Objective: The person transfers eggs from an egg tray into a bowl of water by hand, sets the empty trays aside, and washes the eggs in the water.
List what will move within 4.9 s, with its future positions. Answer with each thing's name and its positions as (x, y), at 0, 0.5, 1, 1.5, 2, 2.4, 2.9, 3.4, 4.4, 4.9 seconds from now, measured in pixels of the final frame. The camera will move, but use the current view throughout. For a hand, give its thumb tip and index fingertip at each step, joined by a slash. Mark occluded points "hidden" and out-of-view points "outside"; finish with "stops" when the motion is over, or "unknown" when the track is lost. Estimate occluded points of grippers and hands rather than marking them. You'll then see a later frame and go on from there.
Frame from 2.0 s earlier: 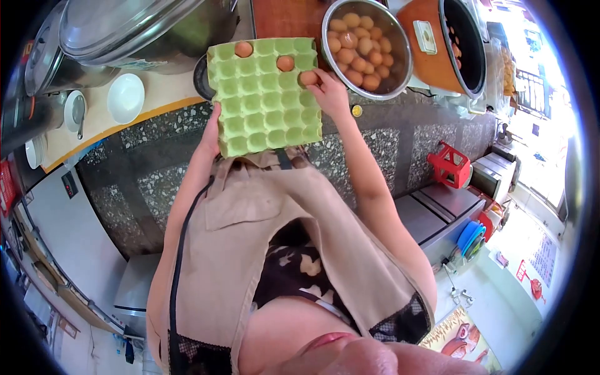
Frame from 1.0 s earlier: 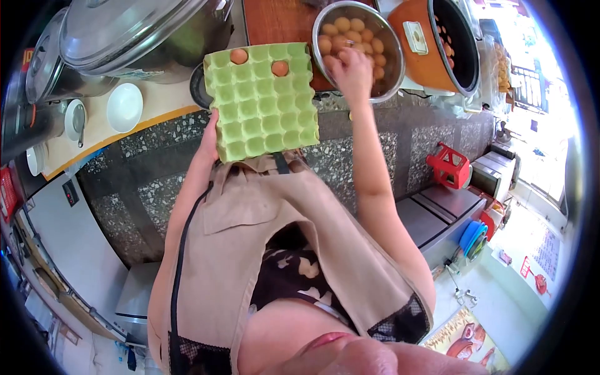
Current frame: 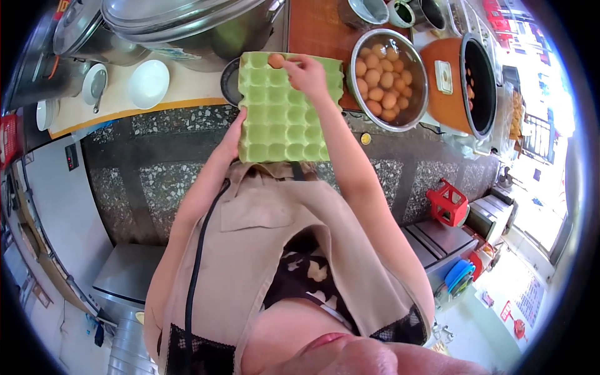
green egg tray: (287, 108) (286, 106) (281, 104) (191, 141) (97, 168) (78, 155) (70, 205) (43, 209) (23, 176) (23, 176)
brown egg: (312, 82) (305, 84) (324, 96) (212, 117) (68, 83) (53, 103) (33, 166) (12, 185) hidden hidden
brown egg: (277, 61) (288, 62) (313, 66) (188, 108) (78, 54) (64, 82) (38, 158) (16, 180) hidden hidden
left hand: (247, 106)/(267, 110) (244, 106)/(261, 108) (250, 121)/(258, 115) (162, 200)/(171, 179) (82, 217)/(86, 200) (64, 198)/(71, 186) (70, 238)/(72, 226) (42, 241)/(44, 230) (17, 198)/(21, 193) (17, 200)/(21, 195)
right hand: (284, 66)/(287, 65) (297, 67)/(294, 58) (330, 72)/(312, 64) (191, 96)/(171, 98) (61, 48)/(56, 74) (47, 85)/(48, 92) (24, 159)/(28, 162) (6, 169)/(6, 185) unknown

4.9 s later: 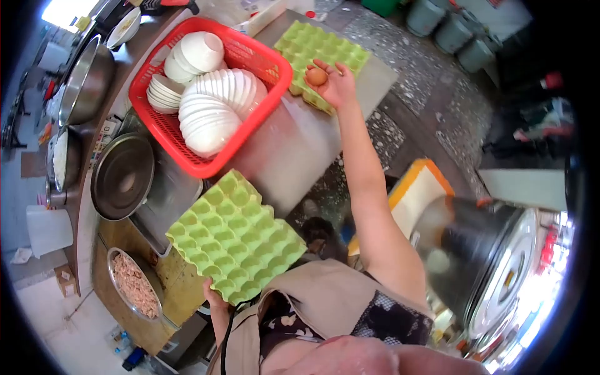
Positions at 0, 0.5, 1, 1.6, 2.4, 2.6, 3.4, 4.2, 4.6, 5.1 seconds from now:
green egg tray: (235, 236) (275, 248) (373, 266) (410, 181) (412, 143) (390, 126) (346, 83) hidden hidden hidden
green egg tray: (319, 62) (319, 62) (319, 62) (319, 62) (352, 50) (373, 42) (345, 72) (366, 106) stops
brown egg: (317, 77) (392, 303) (379, 339) (405, 243) (418, 204) (404, 166) hidden (374, 343) (383, 374) outside
brown egg: hidden hidden hidden hidden (309, 24) (333, 6) (305, 52) hidden hidden hidden
brown egg: hidden hidden hidden hidden (296, 32) (317, 14) (295, 61) hidden hidden hidden
left hand: (209, 279)/(216, 266) (239, 287)/(251, 274) (339, 309)/(354, 295) (345, 129)/(339, 124) (333, 71)/(321, 64) (355, 61)/(338, 54) (335, 89)/(320, 90) (391, 279)/(403, 267) (389, 369)/(391, 369) outside
right hand: (333, 61)/(313, 62) (400, 303)/(393, 296) (389, 333)/(384, 329) (415, 227)/(411, 222) (422, 186)/(419, 185) (403, 147)/(401, 146) (397, 203)/(392, 205) (386, 340)/(383, 338) outside/(388, 373) outside

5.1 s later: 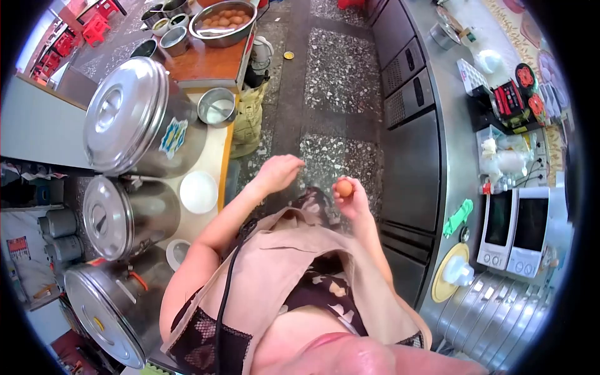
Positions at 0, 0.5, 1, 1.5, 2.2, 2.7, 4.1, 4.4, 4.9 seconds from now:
brown egg: (344, 188) (318, 60) (236, 12) hidden hidden hidden hidden hidden hidden
left hand: (296, 170)/(301, 164) (280, 79)/(280, 75) (229, 23)/(228, 18) (227, 32)/(224, 33) (233, 26)/(226, 26) (229, 14)/(221, 15) (221, 13)/(219, 20) (229, 17)/(222, 20) (230, 21)/(222, 24)
right hand: (349, 177)/(340, 179) (317, 50)/(312, 55) (235, 13)/(234, 9) (229, 24)/(220, 21) (231, 20)/(222, 13) (226, 9)/(226, 12) (226, 13)/(225, 13) (238, 20)/(232, 19) (236, 22)/(232, 21)

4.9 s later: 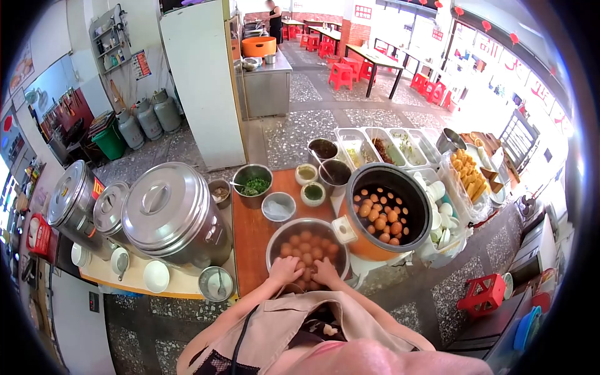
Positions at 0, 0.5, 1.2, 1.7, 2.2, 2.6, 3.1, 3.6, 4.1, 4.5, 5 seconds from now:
brown egg: hidden hidden hidden hidden (328, 244) (368, 223) hidden hidden hidden hidden hidden
left hand: (303, 269)/(298, 262) (303, 268)/(297, 262) (302, 269)/(296, 264) (300, 271)/(297, 262) (306, 272)/(305, 256) (302, 275)/(301, 266) (301, 270)/(302, 263) (288, 265)/(292, 252) (292, 262)/(293, 255) (297, 267)/(299, 261) (300, 267)/(300, 260)
right hand: (313, 272)/(316, 265) (311, 269)/(314, 264) (312, 269)/(314, 266) (311, 258)/(315, 262) (328, 246)/(333, 242) (364, 225)/(370, 220) (332, 242)/(332, 240) (312, 263)/(309, 254) (309, 266)/(312, 262) (310, 266)/(310, 264) (310, 266)/(317, 262)

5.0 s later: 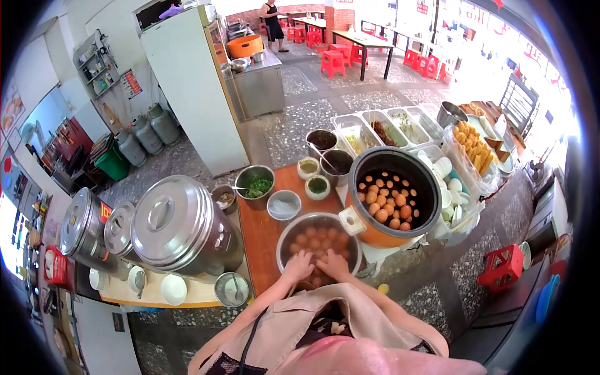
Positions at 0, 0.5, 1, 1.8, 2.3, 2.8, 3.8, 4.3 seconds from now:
left hand: (312, 264)/(311, 256) (311, 262)/(313, 257) (314, 264)/(312, 258) (314, 262)/(310, 260) (306, 260)/(308, 250) (307, 241)/(312, 244) (323, 274)/(321, 264) (319, 277)/(321, 263)
right hand: (322, 262)/(329, 256) (324, 261)/(321, 254) (320, 262)/(324, 259) (321, 262)/(326, 258) (325, 262)/(326, 255) (316, 250)/(318, 257) (389, 210)/(396, 201) (379, 203)/(382, 195)

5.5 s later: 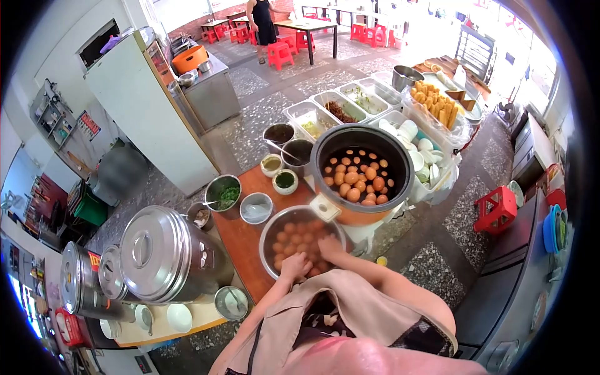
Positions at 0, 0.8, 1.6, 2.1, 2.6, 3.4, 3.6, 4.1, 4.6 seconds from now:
left hand: (310, 261)/(305, 260) (307, 259)/(306, 256) (308, 258)/(306, 257) (305, 258)/(303, 255) (305, 256)/(304, 246) (302, 256)/(305, 249) (306, 257)/(302, 251) (303, 256)/(303, 252) (310, 257)/(305, 259)
right hand: (322, 248)/(322, 245) (309, 254)/(312, 253) (309, 254)/(310, 251) (309, 254)/(311, 250) (312, 251)/(311, 244) (312, 251)/(313, 246) (308, 256)/(312, 252) stops

